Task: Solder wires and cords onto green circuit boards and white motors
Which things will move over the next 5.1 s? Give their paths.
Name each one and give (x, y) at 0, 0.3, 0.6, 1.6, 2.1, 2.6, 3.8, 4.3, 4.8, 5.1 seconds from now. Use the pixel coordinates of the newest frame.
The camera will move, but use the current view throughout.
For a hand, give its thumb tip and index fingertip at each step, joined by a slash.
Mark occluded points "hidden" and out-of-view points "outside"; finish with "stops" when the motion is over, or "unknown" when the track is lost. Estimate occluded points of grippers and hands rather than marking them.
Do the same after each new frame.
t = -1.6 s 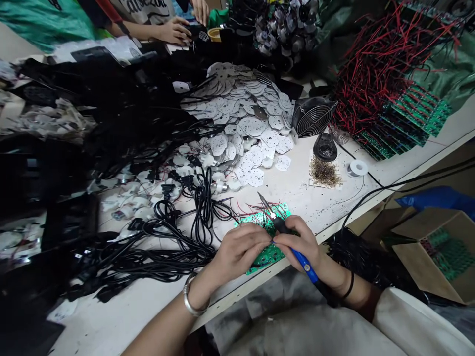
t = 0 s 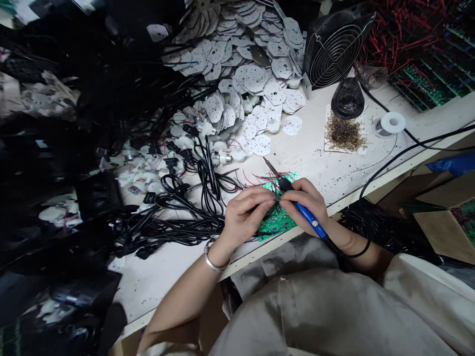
blue soldering iron: (295, 200) (295, 199) (296, 199) (335, 207) (333, 229) (324, 229) (330, 228) (332, 227) (337, 221) (341, 207)
black power cord: (182, 231) (181, 232) (183, 231) (197, 225) stops
left hand: (271, 203)/(276, 202) (271, 203)/(274, 203) (272, 204)/(278, 202) (278, 194)/(278, 195) stops
right hand: (284, 201)/(281, 200) (284, 202)/(281, 198) (285, 201)/(282, 200) (326, 210)/(323, 202) (317, 220)/(311, 219) (311, 222)/(305, 220) (318, 219)/(311, 218) (319, 218)/(313, 217) (324, 212)/(316, 210) (322, 195)/(315, 199)

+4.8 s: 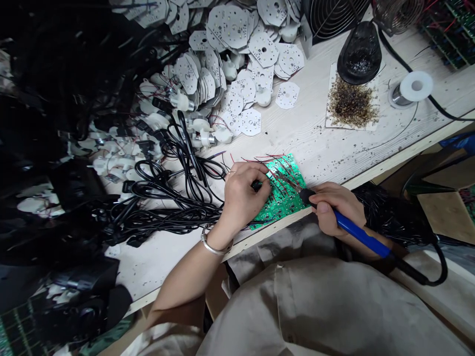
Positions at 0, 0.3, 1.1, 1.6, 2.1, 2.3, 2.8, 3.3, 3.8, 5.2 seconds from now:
blue soldering iron: (334, 215) (340, 197) (354, 189) (314, 189) (313, 190) (315, 191) (315, 193) (315, 190) (316, 191) (301, 195)
green circuit board panel: (277, 191) (277, 191) (277, 191) (277, 191) (277, 191) (277, 191) (277, 191) (277, 191) (277, 191) (262, 192)
black power cord: (171, 221) (171, 221) (170, 221) (171, 221) (170, 222) (164, 226) (158, 233) stops
black power cord: hidden hidden hidden hidden hidden hidden (92, 66) (63, 96) (149, 169) (167, 192)
black power cord: hidden hidden hidden hidden hidden hidden (99, 57) (72, 89) (157, 150) (172, 149)
left hand: (267, 180)/(267, 186) (266, 180)/(266, 186) (266, 179)/(266, 186) (266, 179)/(266, 185) (267, 179)/(267, 185) (265, 186)/(270, 186) (126, 83)/(124, 73) (59, 93)/(57, 79) (154, 162)/(146, 138) (260, 199)/(268, 193)
right hand: (319, 203)/(311, 201) (319, 183)/(310, 187) (340, 181)/(328, 170) (301, 189)/(299, 177) (302, 189)/(299, 177) (302, 190)/(298, 178) (302, 190)/(298, 182) (303, 188)/(301, 182) (303, 188)/(300, 181) (291, 194)/(285, 189)

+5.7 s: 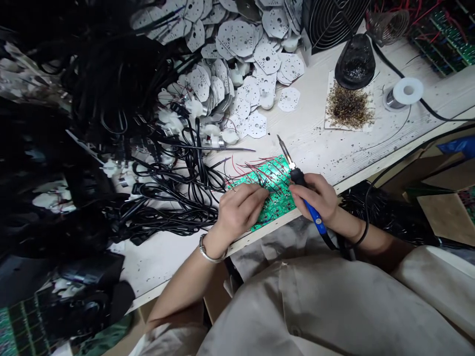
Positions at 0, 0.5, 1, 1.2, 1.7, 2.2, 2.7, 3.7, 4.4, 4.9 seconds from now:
blue soldering iron: (304, 193) (293, 197) (283, 201) (289, 199) (290, 193) (328, 228) (312, 228) (318, 227) (319, 226) (309, 210)
black power cord: (180, 185) (171, 189) (145, 196) (151, 196) (169, 187) (174, 187) stops
left hand: (263, 198)/(270, 194) (266, 202)/(272, 200) (257, 203)/(259, 204) (260, 203)/(261, 204) (266, 192)/(265, 194) (267, 189)/(267, 192) stops
right hand: (296, 193)/(291, 189) (281, 196)/(278, 196) (270, 202)/(266, 202) (280, 201)/(276, 200) (281, 198)/(273, 187) (318, 224)/(310, 220) (302, 227)/(296, 223) (310, 223)/(301, 222) (310, 222)/(303, 220) (299, 214)/(295, 205)

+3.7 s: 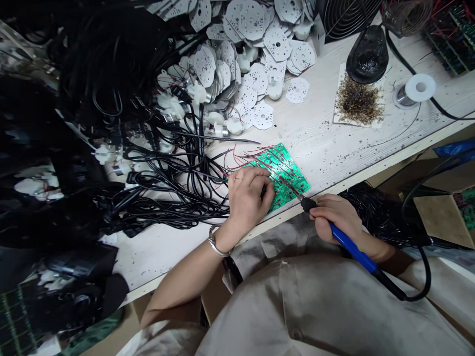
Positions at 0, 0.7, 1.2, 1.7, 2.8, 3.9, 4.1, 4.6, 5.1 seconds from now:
blue soldering iron: (327, 222) (327, 221) (316, 204) (331, 217) (335, 218) (322, 203) (319, 194) (311, 193) (304, 189)
black power cord: (174, 175) (175, 174) (176, 175) (176, 175) (175, 176) (175, 175) (173, 175) (163, 177) (163, 177)
left hand: (271, 182)/(271, 186) (271, 182)/(271, 185) (270, 182)/(271, 185) (273, 188)/(273, 193) (273, 188)/(274, 193) (273, 188)/(273, 193) (273, 188)/(274, 193) (250, 157)/(253, 155) (240, 146)/(243, 149)
right hand: (317, 218)/(308, 216) (318, 216)/(310, 214) (305, 208)/(302, 199) (323, 217)/(314, 211) (326, 220)/(318, 213) (311, 206)/(307, 198) (303, 198)/(306, 192) (297, 202)/(298, 187) (294, 195)/(294, 180)

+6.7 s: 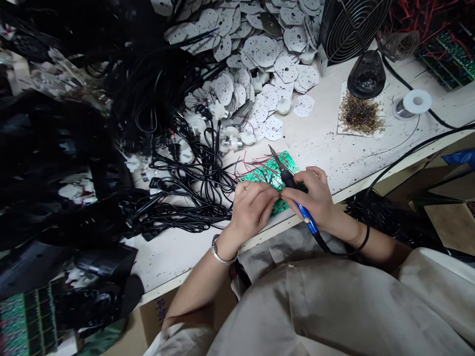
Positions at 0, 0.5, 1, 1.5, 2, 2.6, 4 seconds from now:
blue soldering iron: (296, 194) (315, 200) (306, 193) (306, 191) (335, 225) (329, 231) (320, 206)
right hand: (287, 193)/(282, 194) (304, 205)/(302, 198) (296, 197)/(294, 191) (296, 199)/(295, 192) (329, 222)/(320, 224) (321, 231)/(313, 231) (308, 211)/(307, 205)

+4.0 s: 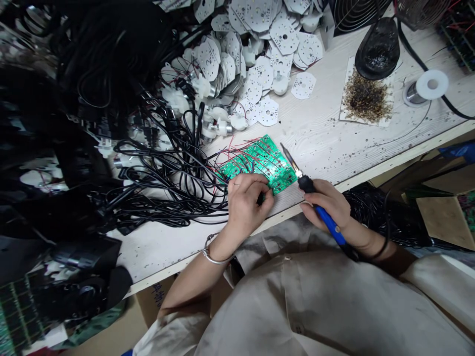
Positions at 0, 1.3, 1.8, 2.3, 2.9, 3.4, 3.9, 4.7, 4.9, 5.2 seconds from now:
blue soldering iron: (315, 202) (293, 179) (336, 225) (335, 219) (335, 212) (329, 190) (329, 190) (324, 194) (322, 192) (321, 189)
black power cord: (180, 147) (179, 147) (180, 144) (181, 143) (180, 145) (179, 147) (174, 153) (183, 168) stops
left hand: (269, 189)/(269, 195) (269, 191)/(271, 195) (269, 190)/(270, 194) (270, 190)/(270, 195) (269, 190)/(269, 195) (268, 190)/(269, 195) (267, 189)/(269, 194) (195, 120)/(199, 125) (143, 9)/(147, 9) outside
right hand: (303, 206)/(302, 200) (285, 187)/(277, 176) (326, 228)/(316, 221) unknown

